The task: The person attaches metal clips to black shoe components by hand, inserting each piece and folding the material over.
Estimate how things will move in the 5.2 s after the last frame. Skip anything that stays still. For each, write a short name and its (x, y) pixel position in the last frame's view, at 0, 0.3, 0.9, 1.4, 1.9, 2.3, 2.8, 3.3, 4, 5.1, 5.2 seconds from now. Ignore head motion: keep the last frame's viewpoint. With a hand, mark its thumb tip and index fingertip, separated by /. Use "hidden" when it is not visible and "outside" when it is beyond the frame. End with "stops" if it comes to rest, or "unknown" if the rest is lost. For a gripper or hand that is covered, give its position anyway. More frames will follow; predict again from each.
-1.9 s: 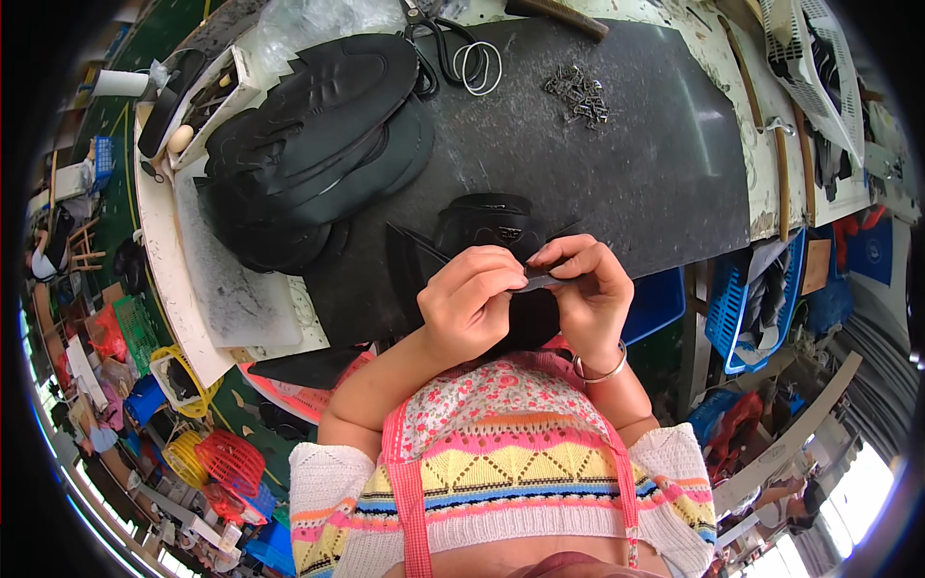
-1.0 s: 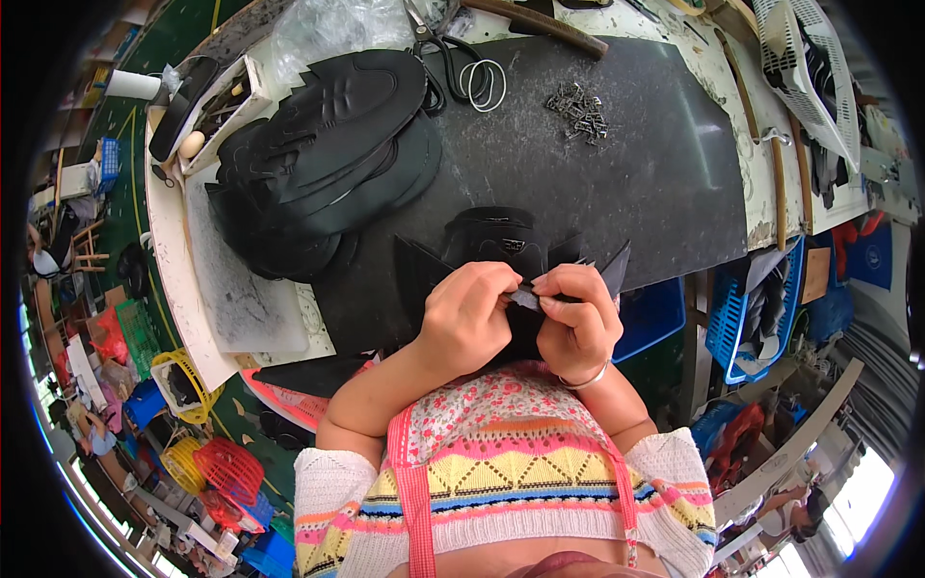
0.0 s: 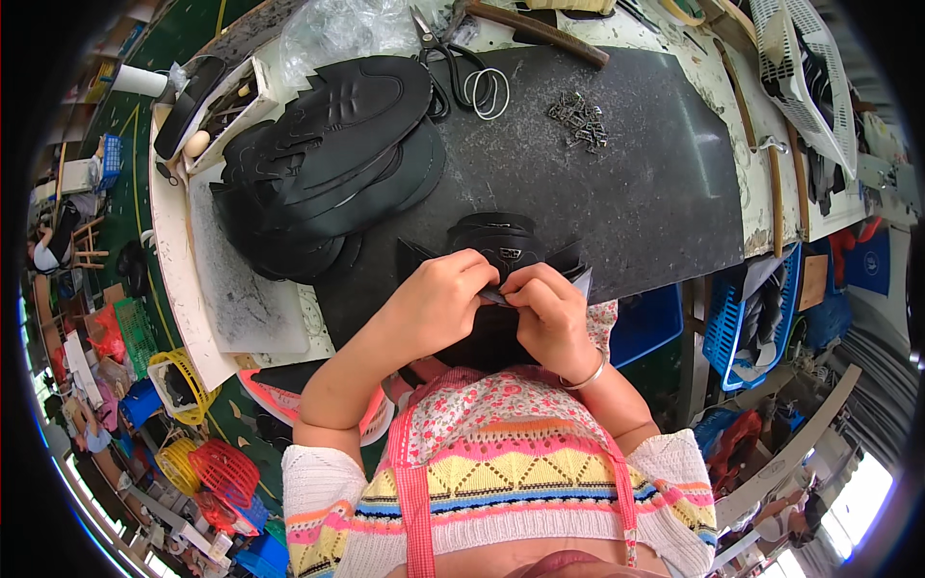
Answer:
black shoe upper: (491, 329) (489, 330) (494, 328) (501, 304) (494, 299) hidden hidden hidden hidden hidden hidden
black shoe upper: (332, 127) (332, 127) (332, 127) (332, 127) (371, 118) (505, 278) (517, 319) (515, 326) (515, 326) (500, 308) (501, 308)
small metal clip: hidden hidden hidden hidden hidden hidden hidden (529, 315) (524, 319) (515, 260) (506, 253)
left hand: (476, 296)/(491, 281) (476, 304)/(485, 284) (479, 291)/(488, 278) (479, 259)/(484, 250) (386, 163)/(370, 112) (455, 315)/(482, 305) (527, 287)/(518, 253) (509, 301)/(514, 306) (508, 322)/(514, 318) (486, 253)/(464, 229) (479, 252)/(462, 229)
right hand: (524, 301)/(520, 299) (519, 295)/(516, 297) (522, 291)/(524, 292) (531, 223)/(542, 211) (581, 155)/(580, 156) (593, 165)/(593, 159) (542, 247)/(543, 238) (535, 298)/(532, 287) (523, 305)/(519, 304) (526, 258)/(522, 255) (522, 253)/(513, 252)

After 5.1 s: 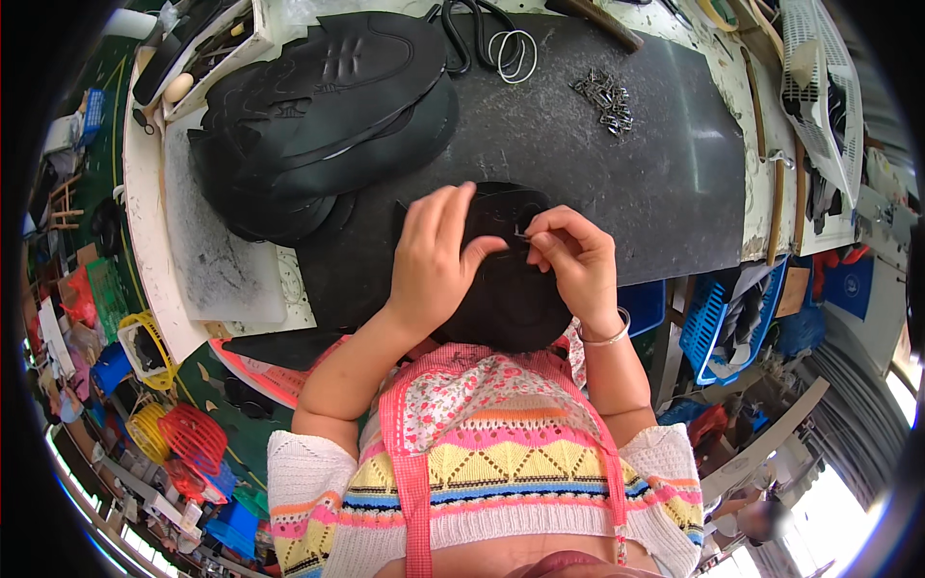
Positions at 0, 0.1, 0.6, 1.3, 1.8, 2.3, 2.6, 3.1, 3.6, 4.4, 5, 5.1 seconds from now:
black shoe upper: (503, 286) (503, 286) (506, 285) (514, 289) (520, 288) (513, 289) (527, 298) (516, 296) (517, 299) (533, 307) stops
small metal clip: (522, 236) (511, 226) (511, 224) (530, 241) (536, 235) (541, 230) (544, 239) (532, 235) (531, 240) (542, 262) stops
left hand: (491, 225)/(471, 196) (484, 223)/(468, 196) (490, 214)/(491, 212) (526, 249)/(512, 223) (533, 244)/(527, 216) (534, 225)/(531, 206) (528, 250)/(525, 234) (523, 219)/(525, 214) (525, 238)/(522, 222) (509, 262)/(528, 268) (515, 253)/(523, 257) (512, 253)/(520, 258)
right hand: (533, 234)/(530, 231) (528, 229)/(520, 227) (527, 224)/(520, 220) (537, 238)/(554, 222) (552, 235)/(566, 222) (555, 222)/(570, 210) (555, 242)/(570, 239) (551, 234)/(556, 219) (547, 237)/(557, 226) (563, 267)/(571, 272) stops

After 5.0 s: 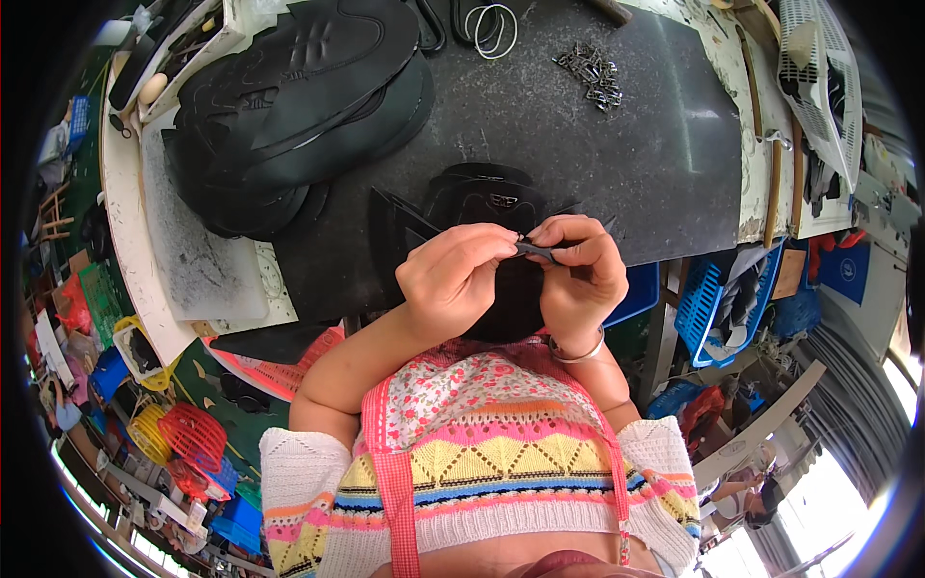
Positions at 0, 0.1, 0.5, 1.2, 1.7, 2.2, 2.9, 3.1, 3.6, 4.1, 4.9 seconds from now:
black shoe upper: (516, 292) (514, 294) (504, 304) (500, 274) (481, 189) stops
black shoe upper: (299, 77) (299, 77) (299, 77) (299, 77) (279, 77) (508, 249) (497, 232) (497, 232) (497, 232) (497, 232) (488, 277)
small metal clip: (522, 238) (521, 242) (512, 227) (497, 203) (493, 198) hidden hidden hidden hidden hidden hidden
small metal clip: hidden hidden hidden hidden hidden hidden hidden hidden hidden (517, 284) (516, 183)
left hand: (495, 238)/(503, 242) (492, 237)/(500, 243) (480, 255)/(501, 254) (472, 204)/(479, 197) (388, 87)/(379, 52) (457, 296)/(478, 290) (504, 274)/(514, 284) (508, 287)/(515, 299) (502, 307)/(514, 318) (520, 302)/(519, 286) (489, 166)/(474, 155)
right hand: (540, 248)/(559, 254) (542, 248)/(560, 261) (528, 267)/(551, 278) (530, 161)/(546, 153) (566, 80)/(571, 69) (629, 104)/(640, 105) (527, 264)/(521, 257) (530, 291)/(514, 289) (522, 294)/(520, 296) (519, 279)/(517, 273) (525, 184)/(522, 179)

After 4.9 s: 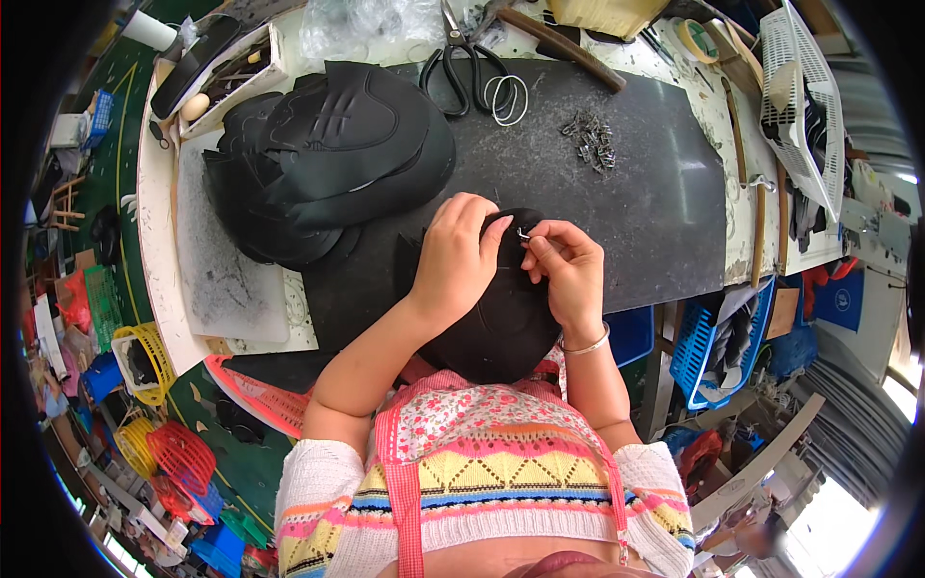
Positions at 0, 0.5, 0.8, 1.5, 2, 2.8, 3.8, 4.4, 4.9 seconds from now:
black shoe upper: (499, 315) (505, 319) (501, 320) (502, 327) (510, 334) (513, 334) (511, 340) (514, 343) (523, 343)
small metal clip: (523, 236) (519, 238) (515, 245) (517, 254) (518, 284) (529, 285) (527, 281) (529, 291) hidden
left hand: (501, 220)/(489, 210) (510, 218)/(510, 215) (502, 227)/(500, 226) (514, 254)/(502, 244) (513, 288)/(507, 273) (515, 294)/(514, 280) (529, 302)/(523, 266) (510, 288)/(513, 283) (503, 301)/(520, 299)
right hand: (531, 237)/(529, 232) (523, 239)/(521, 234) (524, 245)/(523, 241) (540, 236)/(578, 218) (530, 288)/(538, 284) (534, 287)/(549, 271) (538, 271)/(544, 265) (528, 291)/(548, 292) (544, 297)/(562, 309)

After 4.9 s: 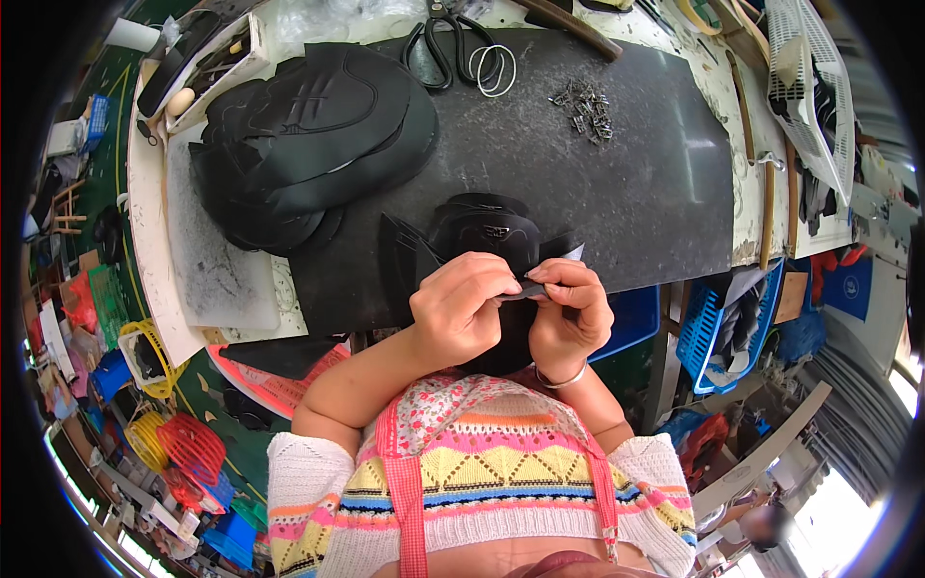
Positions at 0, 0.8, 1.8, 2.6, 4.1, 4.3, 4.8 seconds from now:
black shoe upper: (512, 327) (511, 332) (496, 332) (490, 333) hidden hidden hidden
black shoe upper: (306, 116) (306, 116) (306, 116) (306, 116) (505, 242) (483, 247) (485, 249)
left hand: (493, 282)/(509, 280) (486, 290)/(507, 291) (487, 284)/(497, 270) (483, 271)/(491, 263) (518, 330)/(523, 289) (561, 272)/(554, 237) (550, 262)/(544, 258)
right hand: (538, 277)/(555, 290) (536, 291)/(554, 299) (532, 290)/(542, 311) (523, 273)/(532, 279) (605, 176)/(612, 200) (569, 218)/(572, 234) (572, 245)/(558, 257)

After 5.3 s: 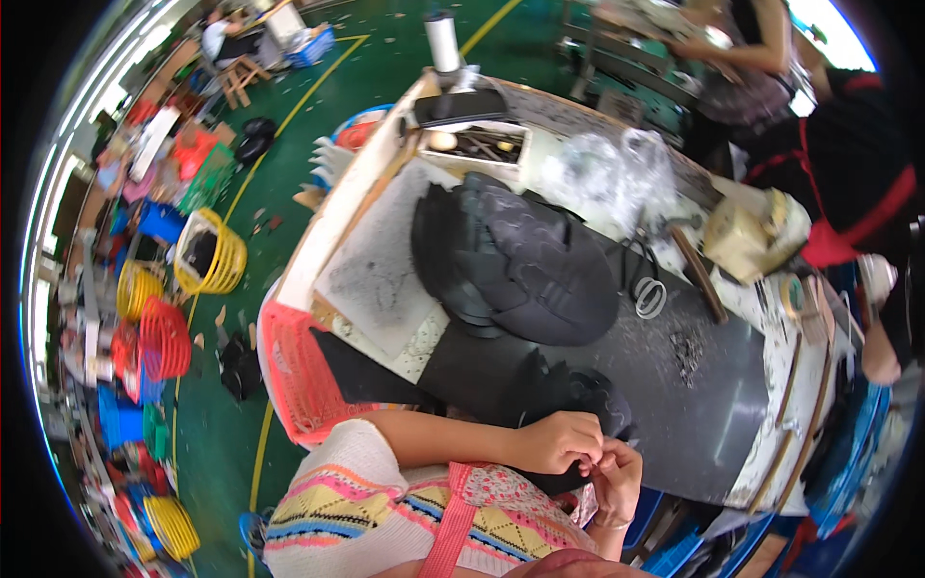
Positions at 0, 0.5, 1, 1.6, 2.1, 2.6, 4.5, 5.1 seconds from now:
black shoe upper: (571, 412) (571, 412) (571, 412) (571, 412) (553, 447) (549, 450) (547, 456) (549, 461)
small metal clip: hidden hidden hidden (586, 465) (603, 425) (595, 420) (592, 431) (590, 426)
left hand: (585, 458)/(590, 464) (574, 463)/(579, 467) (584, 453)/(592, 451) (574, 468)/(586, 459) (595, 400)/(599, 385) (598, 401)/(592, 401) (590, 422)/(592, 411) (575, 424)/(582, 416)
right hand: (609, 456)/(590, 449) (589, 454)/(586, 452) (598, 449)/(602, 442) (596, 460)/(591, 462) (604, 427)/(606, 422) (596, 427)/(597, 423) (601, 429)/(607, 423) (600, 433)/(608, 430)

